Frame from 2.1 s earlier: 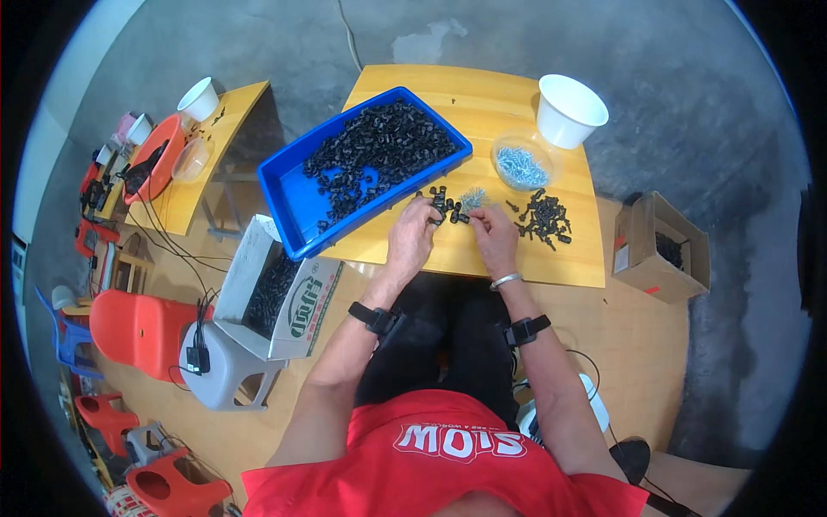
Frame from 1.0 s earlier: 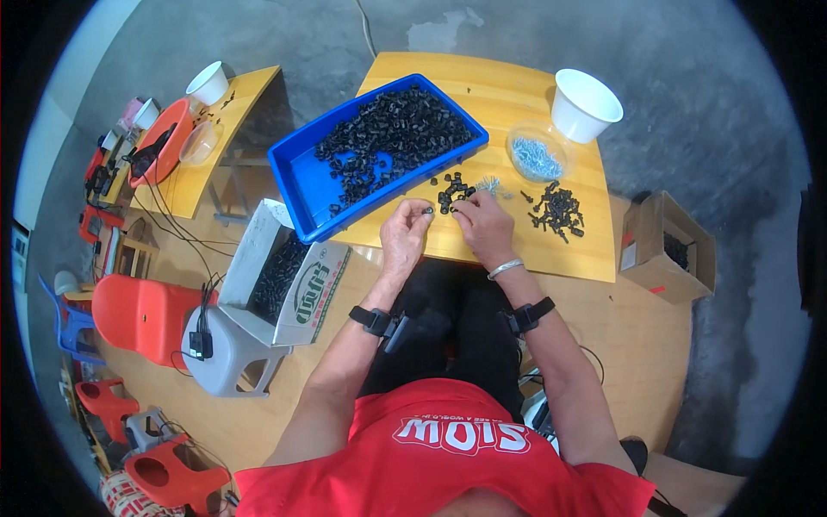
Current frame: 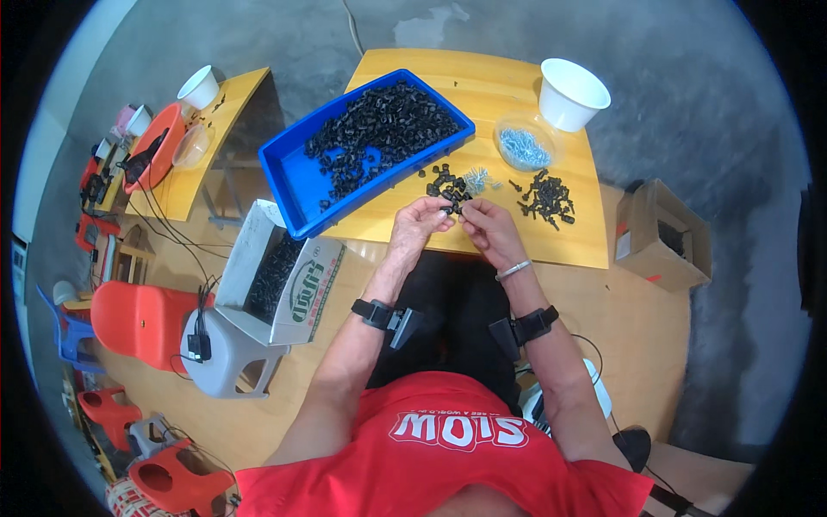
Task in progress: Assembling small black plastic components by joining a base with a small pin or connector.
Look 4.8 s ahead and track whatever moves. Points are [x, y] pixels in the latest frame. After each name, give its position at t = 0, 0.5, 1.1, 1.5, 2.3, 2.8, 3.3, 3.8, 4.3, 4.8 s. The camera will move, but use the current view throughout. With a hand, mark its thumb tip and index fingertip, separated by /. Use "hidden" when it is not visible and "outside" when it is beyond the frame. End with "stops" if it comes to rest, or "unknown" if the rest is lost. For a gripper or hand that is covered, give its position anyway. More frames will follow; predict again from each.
left hand: [443, 213]/[448, 204] [443, 215]/[449, 206] [439, 218]/[445, 210] [437, 212]/[442, 205] [441, 212]/[446, 210] [439, 212]/[445, 209] [441, 215]/[445, 211] [460, 255]/[463, 245] [436, 205]/[429, 194] [429, 203]/[426, 187]
right hand: [467, 207]/[463, 210] [460, 209]/[458, 212] [455, 211]/[454, 219] [453, 208]/[452, 213] [454, 210]/[455, 215] [455, 211]/[454, 214] [453, 208]/[459, 210] [483, 204]/[488, 204] [483, 205]/[486, 199] [516, 190]/[517, 185]

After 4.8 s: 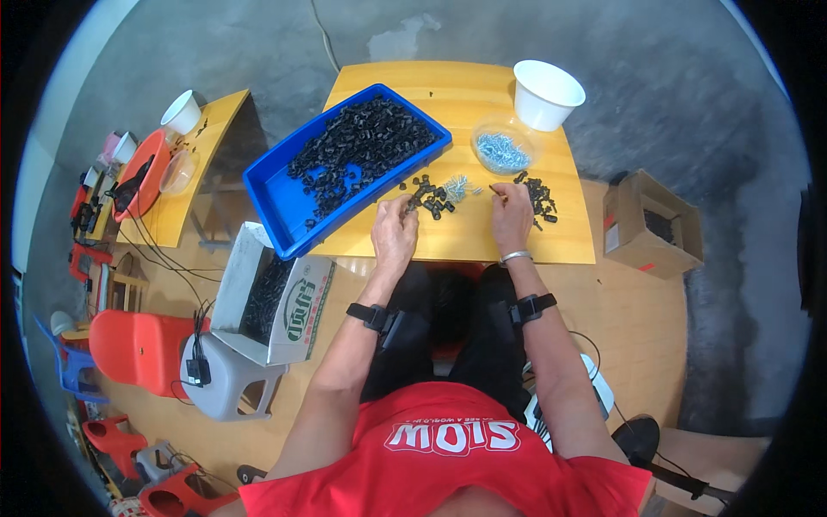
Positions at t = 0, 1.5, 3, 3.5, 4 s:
small black plastic base: [410, 206] [407, 206] [431, 201] [422, 220] [433, 216]
small silver metal pin: hidden [465, 199] [461, 200] [448, 210] [440, 220]
left hand: [412, 215]/[409, 199] [410, 210]/[410, 202] [431, 206]/[433, 197] [424, 227]/[422, 215] [422, 213]/[428, 209]
right hand: [497, 195]/[498, 190] [471, 203]/[472, 203] [462, 206]/[464, 204] [454, 216]/[454, 215] [447, 224]/[449, 222]

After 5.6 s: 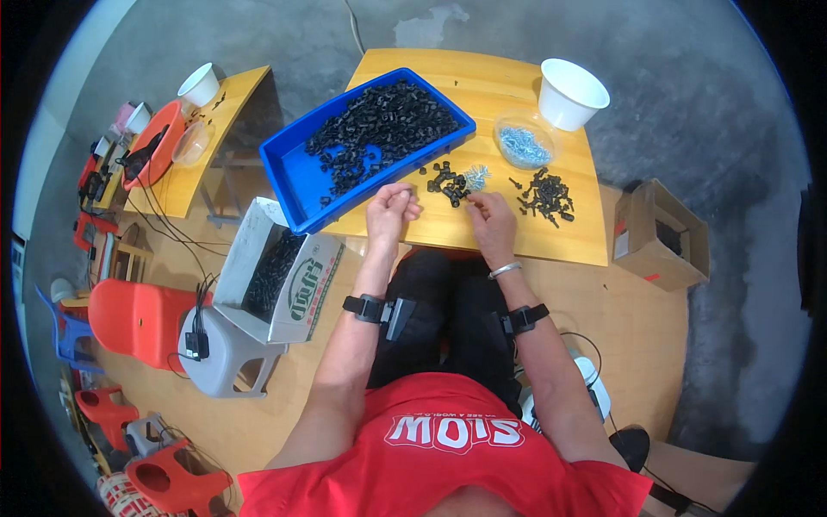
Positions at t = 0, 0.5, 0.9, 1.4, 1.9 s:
left hand: [404, 193]/[411, 187] [457, 206]/[459, 205] [370, 142]/[373, 136] [339, 146]/[324, 126] [404, 160]/[387, 130]

